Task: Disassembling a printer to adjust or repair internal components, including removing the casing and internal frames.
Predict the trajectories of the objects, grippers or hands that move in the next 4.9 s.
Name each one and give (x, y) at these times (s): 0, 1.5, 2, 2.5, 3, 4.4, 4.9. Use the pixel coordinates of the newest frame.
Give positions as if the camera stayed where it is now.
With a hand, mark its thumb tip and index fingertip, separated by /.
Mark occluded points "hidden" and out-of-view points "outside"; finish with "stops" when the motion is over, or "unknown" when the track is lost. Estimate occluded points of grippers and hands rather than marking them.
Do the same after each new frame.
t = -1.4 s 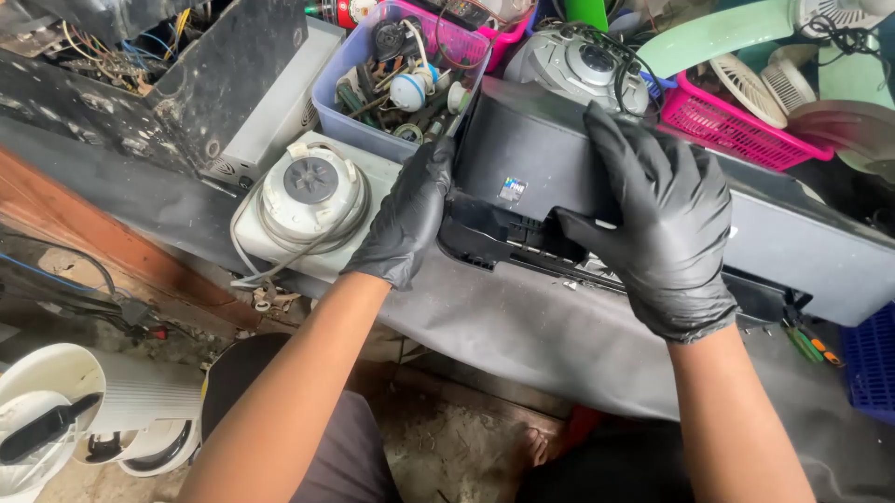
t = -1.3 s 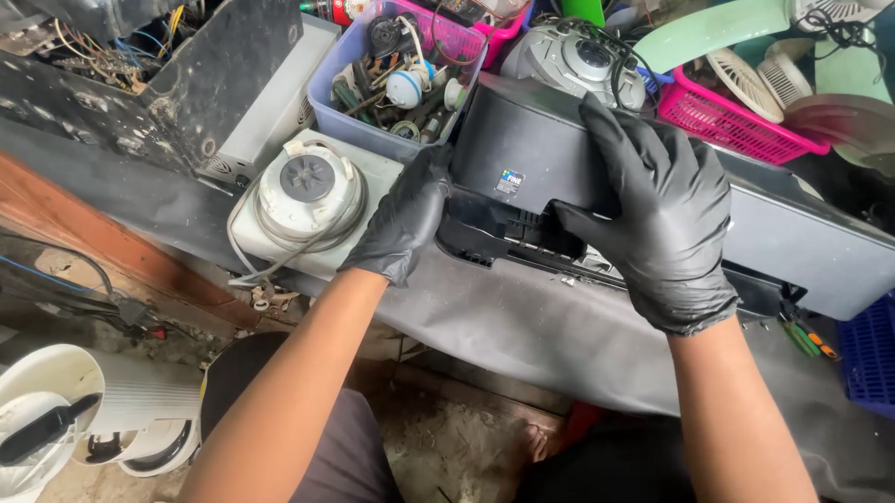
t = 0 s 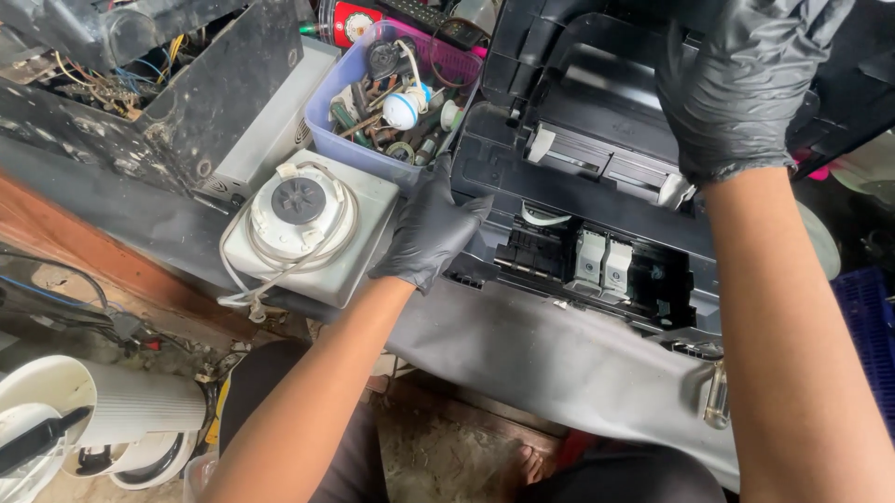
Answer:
left hand: (488, 194)/(461, 167) (425, 229)/(420, 217) (438, 231)/(425, 215) (426, 232)/(412, 217) (457, 221)/(424, 199) (606, 354)/(623, 318) (605, 363)/(621, 316)
right hand: (676, 37)/outside (517, 264)/(528, 272) (510, 266)/(526, 249) (574, 313)/(618, 259) (573, 324)/(608, 251) (641, 304)/(664, 300) (657, 317)/(673, 305)

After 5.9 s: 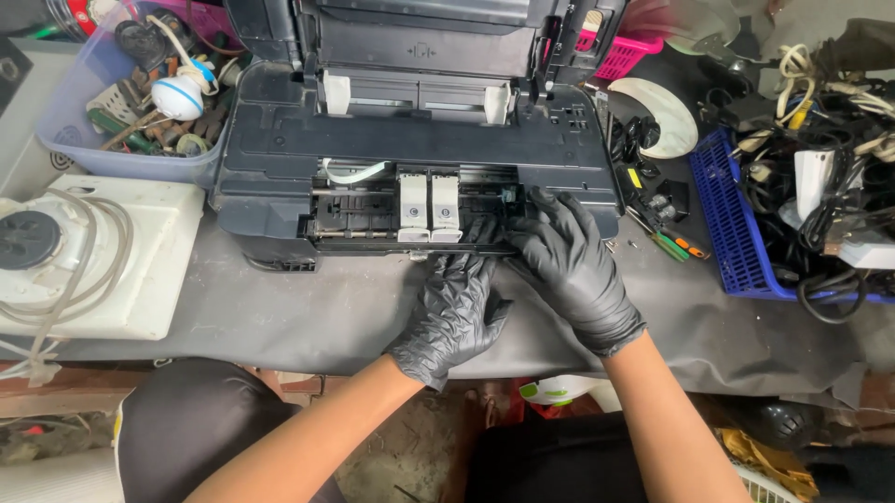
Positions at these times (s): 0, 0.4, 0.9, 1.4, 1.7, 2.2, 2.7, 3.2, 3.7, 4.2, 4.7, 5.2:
left hand: (509, 305)/(498, 244) (517, 295)/(501, 238) (511, 301)/(498, 238) (508, 299)/(498, 238) (506, 299)/(496, 239) (504, 297)/(496, 238) (502, 282)/(491, 226) (503, 302)/(496, 237) (508, 300)/(496, 239) (515, 309)/(496, 245) (513, 313)/(498, 241) (499, 305)/(478, 254)
right hand: (507, 259)/(511, 242) (517, 245)/(533, 190) (511, 261)/(532, 183) (500, 256)/(537, 183) (514, 265)/(548, 172) (508, 263)/(535, 179) (503, 262)/(591, 166) (507, 264)/(560, 186) (515, 264)/(625, 198) (528, 266)/(605, 197) (522, 265)/(603, 198) (486, 259)/(486, 239)

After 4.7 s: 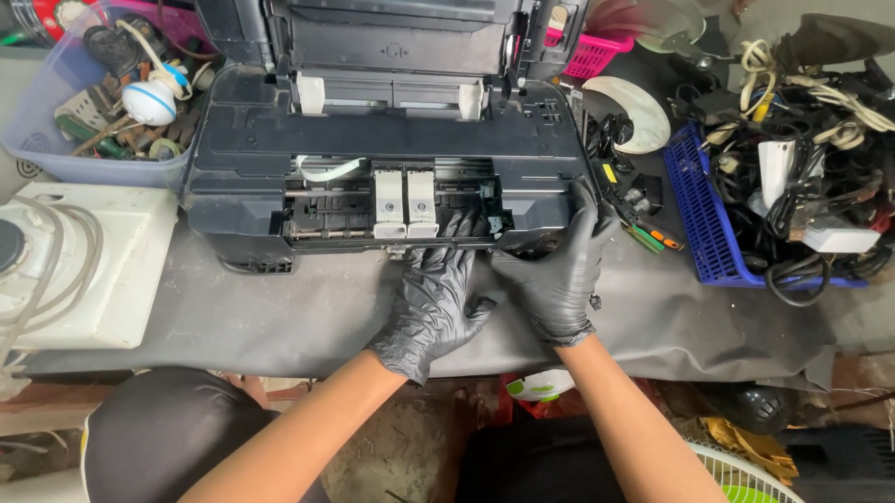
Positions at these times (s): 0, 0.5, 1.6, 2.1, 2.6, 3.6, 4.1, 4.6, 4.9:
black inkjet printer: (392, 151) (399, 149) (372, 152) (378, 146) (374, 143) (381, 142) stops
left hand: (492, 305)/(476, 234) (480, 298)/(457, 248) (332, 274)/(322, 276) (221, 255)/(204, 256) (243, 255)/(225, 229) (233, 259)/(201, 216) (289, 250)/(309, 172) (299, 225)/(333, 167) (309, 215)/(352, 161)
right hand: (498, 255)/(575, 186) (463, 250)/(463, 231) (326, 259)/(310, 224) (313, 253)/(267, 186) (281, 212)/(251, 168) (283, 238)/(256, 196) (307, 238)/(303, 196) (400, 258)/(387, 164) (394, 258)/(396, 175)

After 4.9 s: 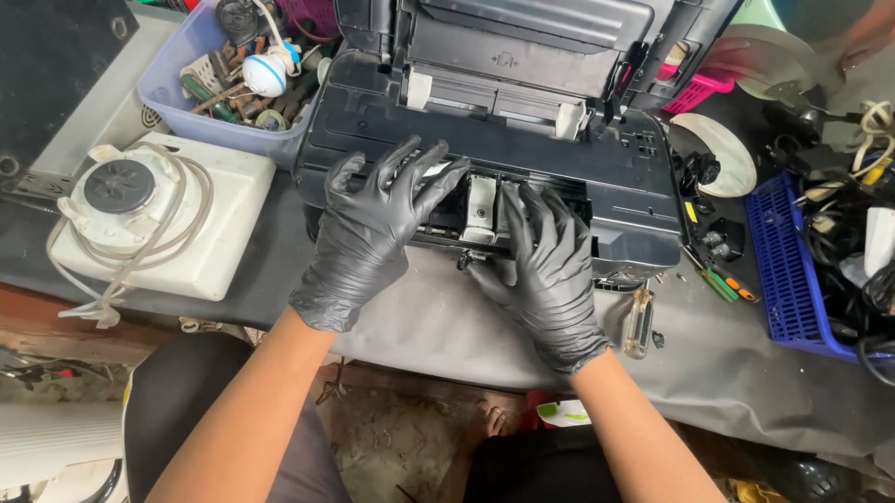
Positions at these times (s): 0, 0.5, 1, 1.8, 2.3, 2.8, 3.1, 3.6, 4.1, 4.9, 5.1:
left hand: (407, 210)/(458, 165) (392, 209)/(449, 172) (415, 232)/(485, 176) (596, 257)/(647, 243) (585, 272)/(646, 252) (583, 264)/(639, 251) (582, 260)/(637, 251) (588, 256)/(645, 257) (605, 273)/(666, 275) (614, 271)/(623, 257) (604, 290)/(604, 280)
right hand: (476, 264)/(501, 184) (529, 243)/(546, 171) (564, 278)/(580, 189) (580, 269)/(693, 220) (571, 270)/(698, 268) (577, 272)/(673, 259) (590, 271)/(657, 261) (580, 267)/(654, 262) (577, 263)/(645, 263) (646, 286)/(692, 255) (625, 288)/(641, 281)

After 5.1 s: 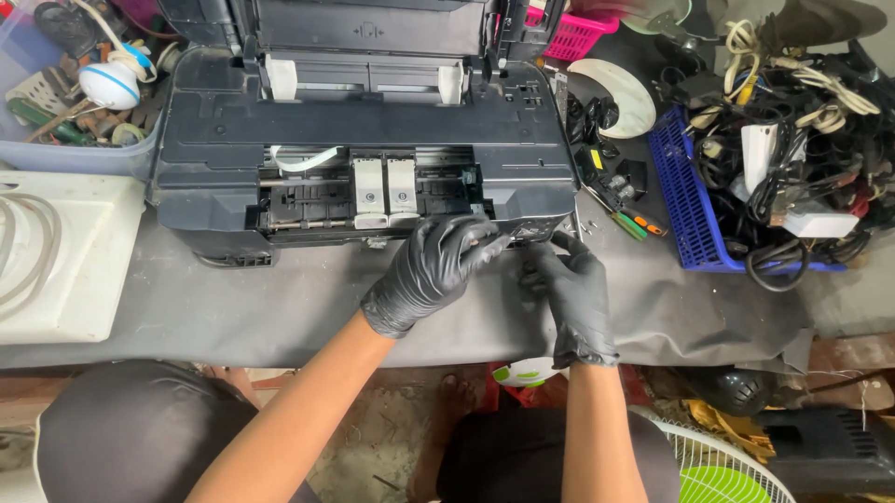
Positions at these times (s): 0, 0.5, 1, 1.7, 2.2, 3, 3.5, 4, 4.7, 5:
black inkjet printer: (366, 137) (361, 137) (365, 137) (376, 134) (374, 135) (377, 109) (368, 87) (360, 75) (370, 82) (365, 82)
left hand: (498, 253)/(497, 243) (461, 268)/(460, 261) (465, 284)/(461, 245) (486, 283)/(458, 222) (486, 291)/(459, 224) (457, 300)/(455, 239) (323, 181)/(335, 180) (323, 154)/(313, 106) (394, 202)/(351, 127) (392, 204)/(357, 129)
right hand: (528, 247)/(548, 236) (519, 237)/(515, 248) (466, 235)/(465, 207) (473, 215)/(481, 205) (471, 217)/(489, 216) (474, 181)/(495, 178) (462, 139)/(477, 136) (473, 69)/(466, 79) outside outside

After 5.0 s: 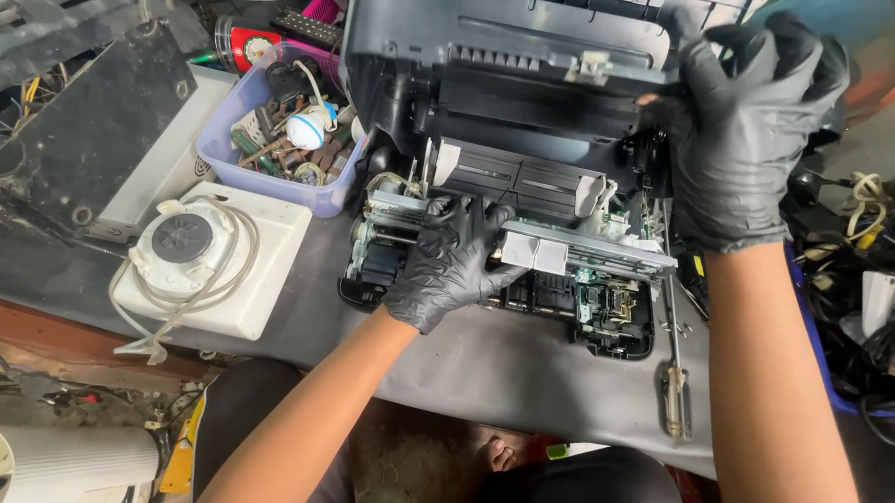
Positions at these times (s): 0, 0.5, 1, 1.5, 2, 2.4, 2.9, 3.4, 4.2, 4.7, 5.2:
black inkjet printer: (531, 175) (530, 176) (531, 175) (526, 174) (528, 197) (528, 197) (528, 197) (531, 213) (527, 209) (537, 212) (537, 212)
perforated metal strip: hidden hidden hidden hidden hidden hidden (713, 236) (690, 226) (688, 232) (767, 237) (752, 266)
left hand: (520, 275)/(508, 208) (530, 275)/(510, 210) (530, 290)/(524, 218) (533, 285)/(530, 213) (556, 263)/(551, 195) (649, 272)/(646, 216) (707, 319)/(719, 290) (673, 290)/(695, 270) (661, 296)/(687, 276) (700, 300)/(708, 274) (644, 290)/(644, 297)
right hand: (657, 74)/(677, 5) (608, 85)/outside (609, 61)/outside (636, 76)/outside (587, 164)/(607, 74) (607, 241)/(605, 203) (745, 294)/(733, 276) (660, 275)/(661, 272) (673, 270)/(678, 273) (703, 276)/(707, 267) (705, 259)/(696, 267)

